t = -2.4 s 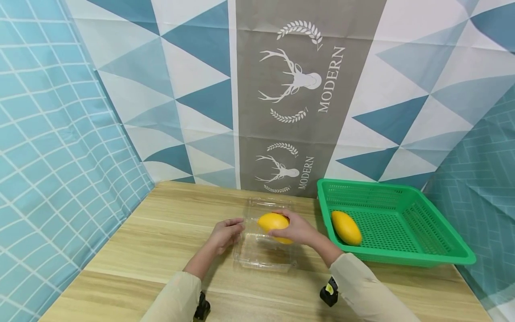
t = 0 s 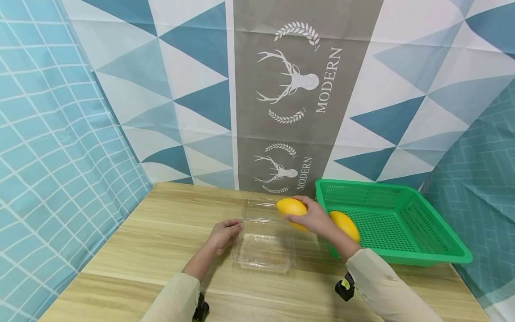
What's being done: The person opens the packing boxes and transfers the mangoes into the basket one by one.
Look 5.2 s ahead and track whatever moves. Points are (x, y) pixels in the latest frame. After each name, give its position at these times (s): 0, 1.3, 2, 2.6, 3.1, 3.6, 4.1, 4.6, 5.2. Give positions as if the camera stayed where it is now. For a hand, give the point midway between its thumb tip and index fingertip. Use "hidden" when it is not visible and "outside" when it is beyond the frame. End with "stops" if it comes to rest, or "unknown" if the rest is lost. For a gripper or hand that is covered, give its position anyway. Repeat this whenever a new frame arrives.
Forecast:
yellow mango: (294, 214) (305, 208) (311, 206) (317, 206) (323, 206) (329, 205) (338, 205) (344, 206) (350, 208)
right hand: (285, 207) (297, 201) (303, 200) (311, 199) (316, 198) (323, 198) (332, 198) (338, 199) (345, 200)

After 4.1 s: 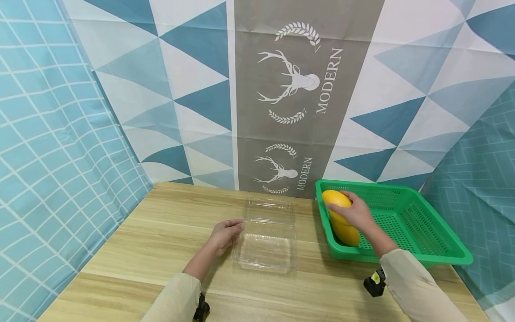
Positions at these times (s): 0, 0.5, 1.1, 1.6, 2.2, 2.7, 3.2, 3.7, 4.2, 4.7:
yellow mango: (338, 206) (344, 207) (350, 209) (354, 210) (359, 213) (364, 216) (367, 218) (369, 220) stops
right hand: (333, 198) (338, 200) (346, 201) (349, 202) (356, 205) (361, 209) (365, 211) (367, 212) stops

